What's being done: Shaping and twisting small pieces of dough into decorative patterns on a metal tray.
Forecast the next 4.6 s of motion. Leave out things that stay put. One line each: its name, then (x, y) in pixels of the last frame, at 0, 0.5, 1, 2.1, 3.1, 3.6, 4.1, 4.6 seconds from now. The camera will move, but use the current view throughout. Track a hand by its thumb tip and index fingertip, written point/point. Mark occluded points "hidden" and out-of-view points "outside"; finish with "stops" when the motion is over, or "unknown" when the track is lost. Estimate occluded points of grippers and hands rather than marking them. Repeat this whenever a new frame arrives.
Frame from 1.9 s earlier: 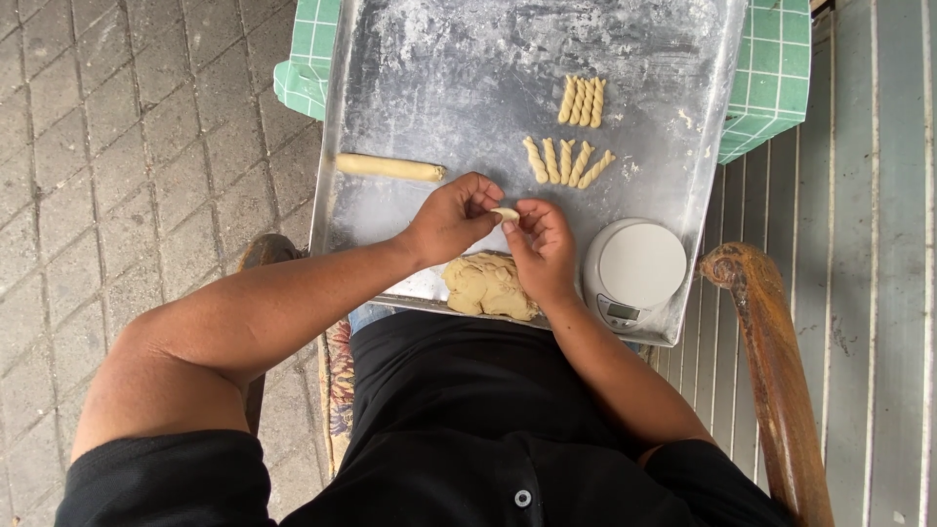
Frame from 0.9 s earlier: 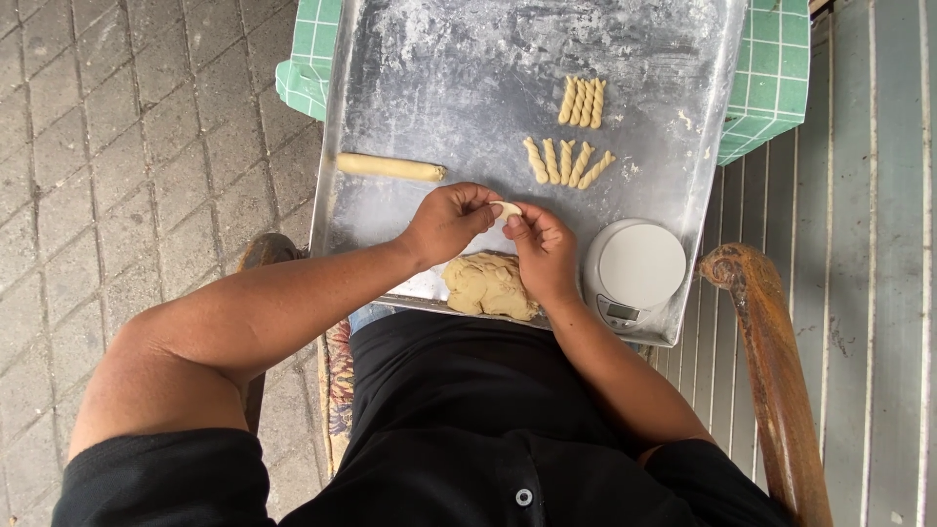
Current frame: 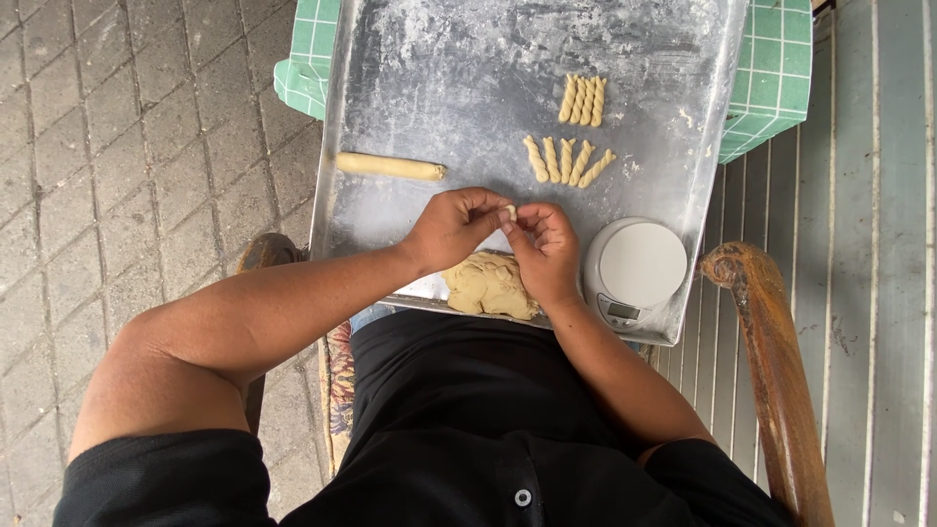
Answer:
left hand: (504, 214)/(513, 205) (505, 207)/(495, 224) (502, 206)/(490, 228) (504, 214)/(484, 227) (509, 219)/(506, 210) (506, 213)/(509, 203) (498, 204)/(508, 183) (499, 229)/(510, 194)
right hand: (505, 221)/(520, 209) (516, 223)/(520, 210) (513, 224)/(513, 208) (513, 226)/(509, 211) (512, 221)/(517, 204) (514, 215)/(527, 190) (515, 218)/(514, 207) (510, 217)/(507, 209)

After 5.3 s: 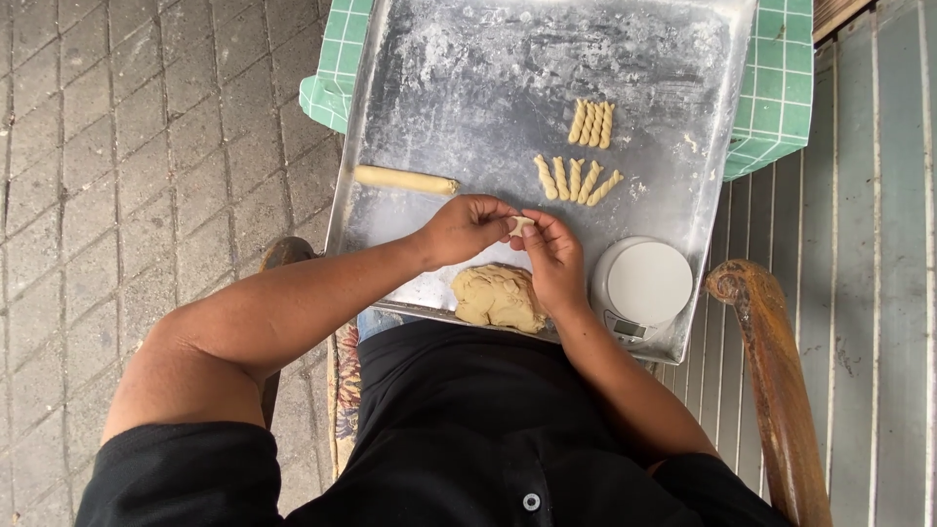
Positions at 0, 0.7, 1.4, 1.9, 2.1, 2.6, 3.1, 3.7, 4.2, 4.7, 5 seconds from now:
left hand: (515, 222)/(522, 219) (511, 224)/(513, 230) (511, 221)/(509, 231) (510, 228)/(514, 225) (511, 228)/(516, 226) (516, 229)/(521, 223) (515, 217)/(525, 223) (517, 233)/(520, 223) (498, 227)/(516, 203) (503, 243)/(522, 209) (510, 227)/(513, 205)
right hand: (528, 228)/(525, 213) (534, 224)/(524, 224) (530, 223)/(522, 231) (531, 227)/(523, 221) (518, 234)/(521, 225) (522, 232)/(522, 224) (522, 229)/(529, 226) (527, 227)/(528, 223) (529, 240)/(532, 206) (513, 251)/(526, 205) (553, 231)/(522, 205)

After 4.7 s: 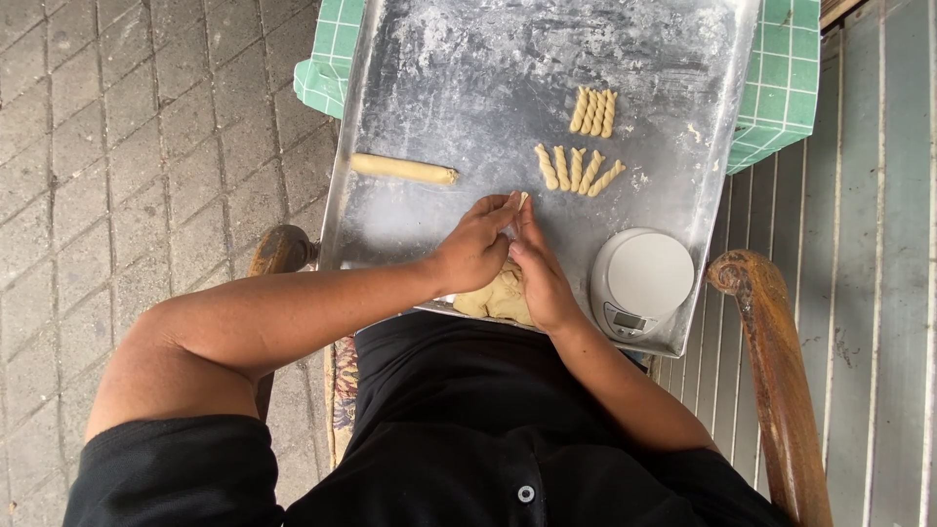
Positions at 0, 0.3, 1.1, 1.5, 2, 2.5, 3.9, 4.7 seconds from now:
small piece of pale dough: (523, 199) (514, 203) (526, 212) (528, 222) (530, 220) (524, 217) (516, 232) (517, 221)
left hand: (504, 235)/(523, 200) (511, 218)/(514, 195) (520, 227)/(523, 207) (527, 225)/(532, 215) (527, 228)/(529, 219) (526, 234)/(526, 212) (517, 245)/(522, 199) (513, 235)/(520, 205)
right hand: (513, 242)/(527, 196) (555, 223)/(523, 196) (532, 221)/(530, 211) (536, 222)/(536, 211) (533, 225)/(539, 211) (528, 223)/(535, 207) (525, 223)/(521, 224) (528, 223)/(525, 224)

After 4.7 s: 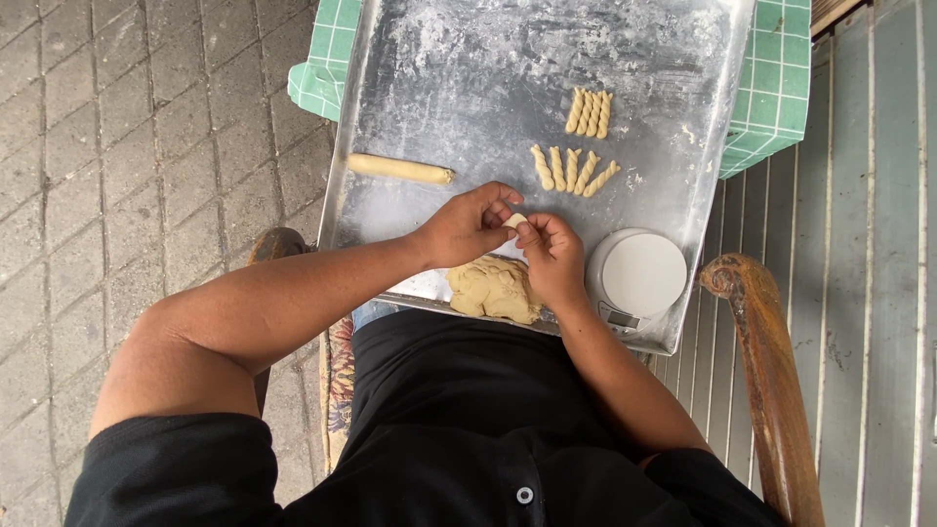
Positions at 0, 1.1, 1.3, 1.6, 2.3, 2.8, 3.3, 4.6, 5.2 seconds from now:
left hand: (509, 235)/(516, 204) (507, 230)/(518, 211) (506, 224)/(516, 205) (506, 228)/(517, 210) (504, 229)/(513, 210) (503, 228)/(517, 201) (505, 224)/(502, 219) (517, 244)/(495, 246) (512, 214)/(488, 233)
right hand: (524, 223)/(522, 224) (521, 225)/(515, 228) (518, 223)/(512, 224) (518, 222)/(512, 229) (512, 226)/(509, 220) (511, 231)/(512, 215) (524, 224)/(519, 218) (519, 225)/(513, 221) (518, 232)/(524, 201)

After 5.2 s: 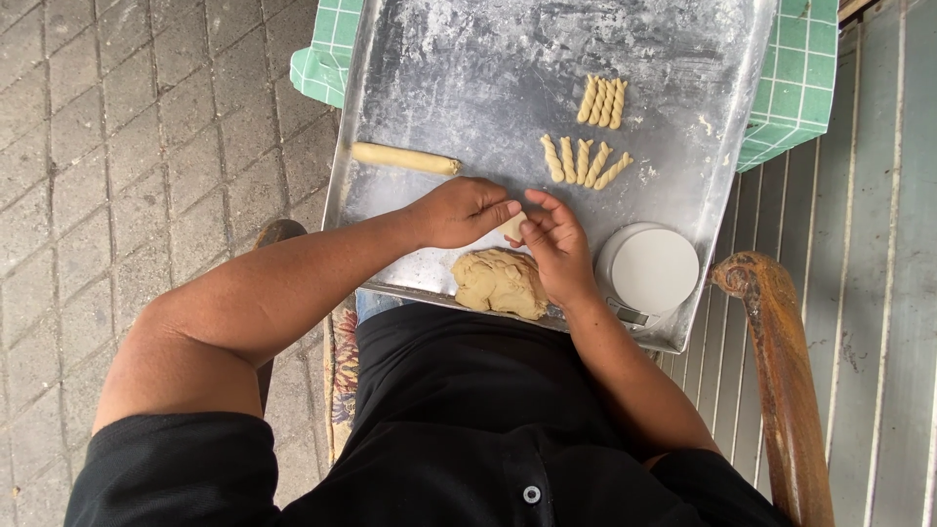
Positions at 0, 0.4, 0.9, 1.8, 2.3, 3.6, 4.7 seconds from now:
left hand: (519, 206)/(493, 225) (517, 204)/(495, 223) (511, 206)/(509, 207) (519, 221)/(518, 212) (513, 211)/(511, 213) (507, 219)/(518, 192) (519, 212)/(521, 211)
right hand: (524, 225)/(531, 193) (528, 224)/(532, 197) (526, 223)/(541, 188) (527, 220)/(525, 217) (523, 221)/(519, 221) (515, 229)/(522, 205) (524, 218)/(527, 210)

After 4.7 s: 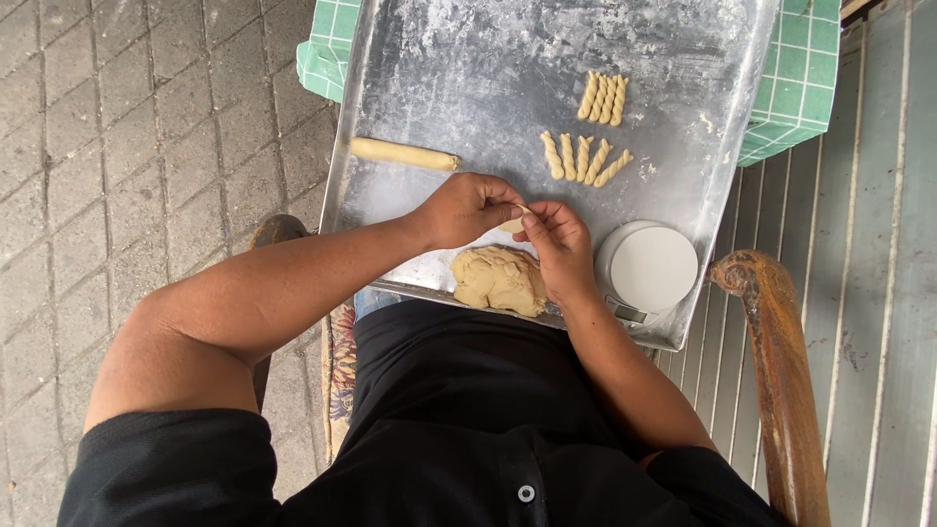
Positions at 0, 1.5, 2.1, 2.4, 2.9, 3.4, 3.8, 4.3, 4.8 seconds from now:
left hand: (520, 210)/(522, 208) (515, 223)/(522, 202) (514, 207)/(522, 205) (520, 215)/(522, 208) (516, 206)/(524, 189) (525, 222)/(527, 202) (515, 220)/(530, 187) (518, 219)/(513, 208) (520, 206)/(510, 213)

